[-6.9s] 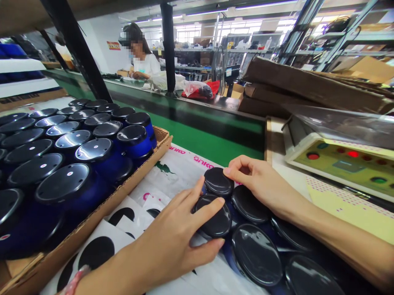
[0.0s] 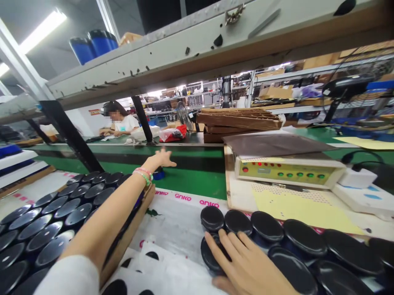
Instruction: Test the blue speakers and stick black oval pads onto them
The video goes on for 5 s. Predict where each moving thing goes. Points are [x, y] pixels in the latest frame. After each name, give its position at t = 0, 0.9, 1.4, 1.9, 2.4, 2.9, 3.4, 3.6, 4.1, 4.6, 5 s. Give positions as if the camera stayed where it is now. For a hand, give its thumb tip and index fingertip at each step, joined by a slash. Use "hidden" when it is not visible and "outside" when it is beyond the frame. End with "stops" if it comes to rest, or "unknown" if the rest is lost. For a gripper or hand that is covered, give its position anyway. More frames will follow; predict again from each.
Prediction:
blue speaker: [158, 173] [145, 173] stops
blue speaker: [212, 219] [164, 169] [155, 175] stops
blue speaker: [214, 253] [181, 201] [166, 177] stops
blue speaker: hidden [242, 228] [208, 180] [193, 172] [181, 173] stops
blue speaker: [267, 229] [267, 229] [267, 229] [267, 229] [234, 193] [200, 175] [192, 171] stops
blue speaker: [304, 241] [304, 241] [304, 241] [304, 241] [260, 198] [209, 175] [206, 173] stops
blue speaker: [292, 271] [292, 271] [292, 271] [292, 271] [292, 271] [292, 271] [292, 278] [288, 277] [259, 227] [215, 162] [211, 164]
blue speaker: [342, 283] [342, 283] [342, 283] [342, 283] [342, 283] [342, 283] outside outside outside [207, 180] [190, 188]
left hand: [177, 165]/[175, 155] [243, 253]/[236, 205] [212, 191]/[205, 175] [202, 184]/[203, 165] [237, 210]/[243, 188] [204, 176]/[203, 170] [240, 207]/[245, 200] [239, 205]/[245, 200] [206, 189]/[207, 176] [207, 188]/[209, 176] [203, 184]/[206, 176]
right hand: [206, 273]/[205, 233] [164, 176]/[165, 166] [193, 163]/[193, 158] [331, 253]/[290, 212] [264, 211]/[256, 192] [211, 178]/[211, 172] outside/[285, 245] outside/[265, 260] [263, 239]/[247, 206] [209, 160]/[215, 152] [205, 164]/[210, 158]

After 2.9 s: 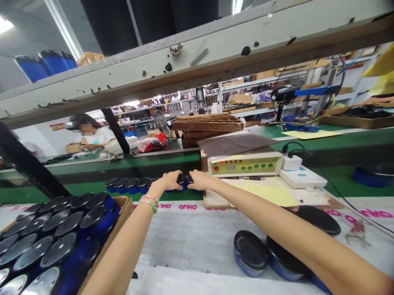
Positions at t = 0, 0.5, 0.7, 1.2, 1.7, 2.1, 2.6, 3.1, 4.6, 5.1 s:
blue speaker: [250, 253] [252, 255] [250, 255] [225, 218] [191, 166] [188, 169] [187, 166] [181, 167] [170, 163] [155, 175]
blue speaker: [285, 259] [293, 277] [284, 274] [250, 266] [175, 185] [154, 195] stops
left hand: [183, 182]/[182, 175] [212, 204]/[216, 197] [212, 202]/[217, 197] [185, 193]/[184, 181] [185, 192]/[186, 181] [181, 189]/[184, 181] [177, 189]/[181, 181] [176, 188]/[179, 180] [174, 189]/[172, 179] [174, 189]/[174, 180]
right hand: [188, 182]/[189, 176] [274, 286]/[244, 228] [256, 283]/[232, 246] [226, 227]/[214, 202] [185, 165]/[190, 157] [183, 169]/[187, 163] [185, 166]/[189, 160] [178, 166]/[181, 162] [166, 163]/[173, 157] [163, 170]/[168, 164]

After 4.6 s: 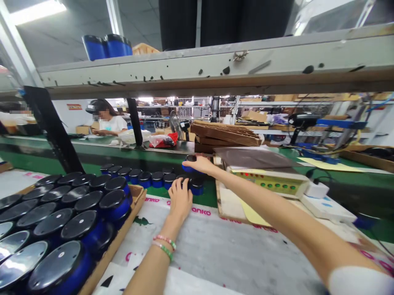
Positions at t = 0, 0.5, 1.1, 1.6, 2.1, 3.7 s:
blue speaker: [190, 163] [176, 172] [176, 172] [176, 172] hidden hidden
blue speaker: hidden hidden [270, 242] [202, 174] [190, 164] hidden
left hand: [188, 190]/[187, 179] [188, 190]/[188, 180] [188, 190]/[188, 181] [188, 190]/[188, 179] [187, 190]/[187, 179] [266, 142]/[255, 118]
right hand: [186, 162]/[192, 158] [184, 168]/[187, 163] [278, 254]/[257, 228] [197, 176]/[197, 174] [187, 167]/[187, 164] outside

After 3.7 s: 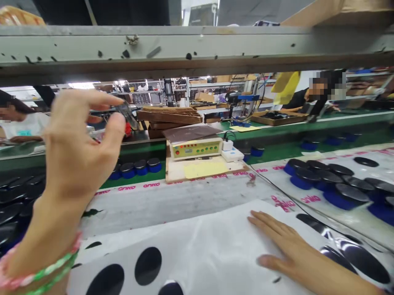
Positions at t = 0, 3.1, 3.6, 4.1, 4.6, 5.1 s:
white sheet of black oval pads: [203, 258] hidden [191, 212] stops
black charging cable: [302, 206] [331, 219] [303, 205] [262, 184] [252, 166] [249, 175]
blue speaker: hidden [227, 186] [227, 187] [212, 187] [209, 192] [219, 191]
right hand: [264, 258]/[252, 219] outside unknown

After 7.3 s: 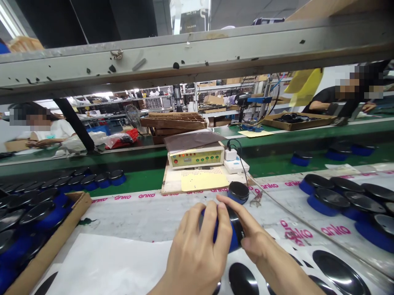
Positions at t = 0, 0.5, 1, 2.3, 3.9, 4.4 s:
black charging cable: [246, 180] [248, 204] [263, 206] [259, 197] hidden hidden
blue speaker: [227, 228] [207, 218] [205, 221] [168, 205] stops
blue speaker: [238, 193] [238, 193] [238, 193] [208, 229] [232, 244] [242, 247]
left hand: [217, 229]/[224, 207] [229, 233]/[211, 195] [205, 226]/[196, 200] [218, 235]/[213, 212] [244, 272]/[252, 242] [220, 260]/[241, 269]
right hand: [233, 238]/[213, 196] [235, 234]/[221, 206] [242, 231]/[244, 243] [237, 233]/[255, 251] unknown

